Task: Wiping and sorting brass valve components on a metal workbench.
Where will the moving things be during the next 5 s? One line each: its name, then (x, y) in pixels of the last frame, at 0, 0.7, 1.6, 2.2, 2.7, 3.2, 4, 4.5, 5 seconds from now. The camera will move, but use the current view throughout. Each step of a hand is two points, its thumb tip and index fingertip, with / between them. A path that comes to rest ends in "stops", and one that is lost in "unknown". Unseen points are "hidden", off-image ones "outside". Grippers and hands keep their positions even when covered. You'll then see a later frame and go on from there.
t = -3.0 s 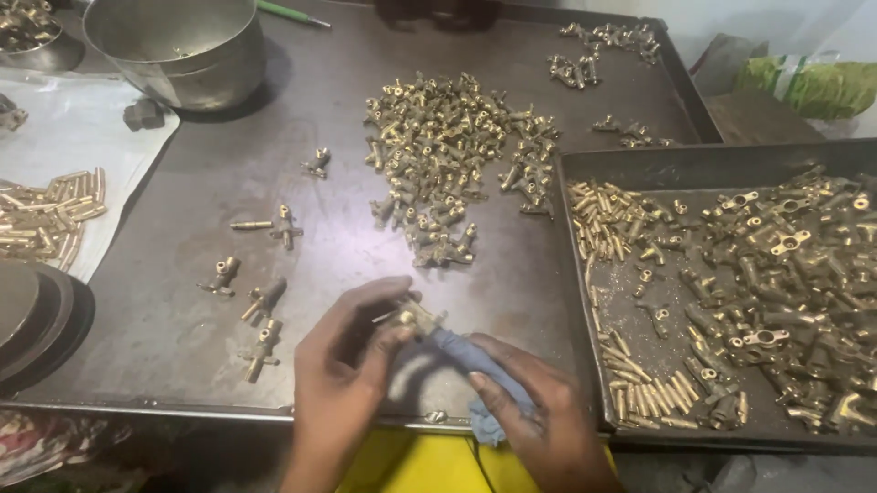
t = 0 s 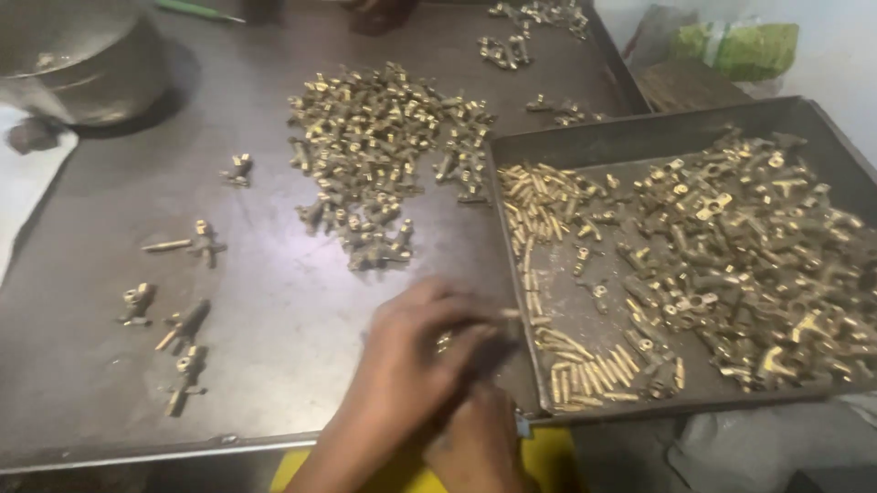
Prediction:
blue cloth-wrapped tool: (521, 426) (456, 314) (379, 440) (399, 326) (390, 341) (384, 352) (411, 382) (391, 473) (389, 423)
brass valve body: (445, 341) (283, 476) (353, 395) (370, 264) stops
brass valve body: (598, 294) (598, 294) (598, 294) (598, 294) (593, 288) (588, 280) (348, 335) (333, 432) (362, 365)
brass pin: (507, 314) (327, 401) hidden hidden hidden hidden hidden hidden hidden
brass pin: hidden hidden hidden hidden hidden (572, 250) (327, 317) hidden hidden
left hand: (488, 332)/(496, 320) (319, 408)/(298, 401) (309, 361)/(316, 319) (307, 362)/(330, 329) (588, 298)/(614, 281) (600, 263)/(606, 225) (330, 328)/(331, 284) (318, 340)/(371, 324) (333, 331)/(355, 285)
right hand: (436, 415)/(450, 377) (430, 307)/(432, 313) (385, 428)/(378, 400) (385, 340)/(394, 296) unknown

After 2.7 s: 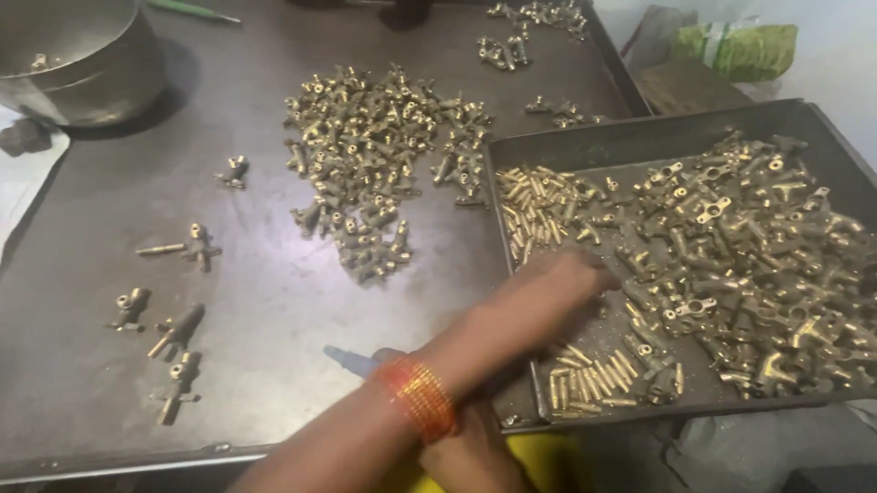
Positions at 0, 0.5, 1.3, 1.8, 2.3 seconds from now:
blue cloth-wrapped tool: (385, 348) (378, 358) (406, 396) (385, 489) (383, 436)
brass valve body: (592, 298) (590, 288) (340, 347) (322, 454) (354, 379)
brass pin: hidden (573, 258) (317, 328) hidden hidden
left hand: (589, 305)/(616, 287) (602, 272)/(609, 231) (320, 340)/(321, 293) (306, 357)/(363, 337) (322, 345)/(346, 294)

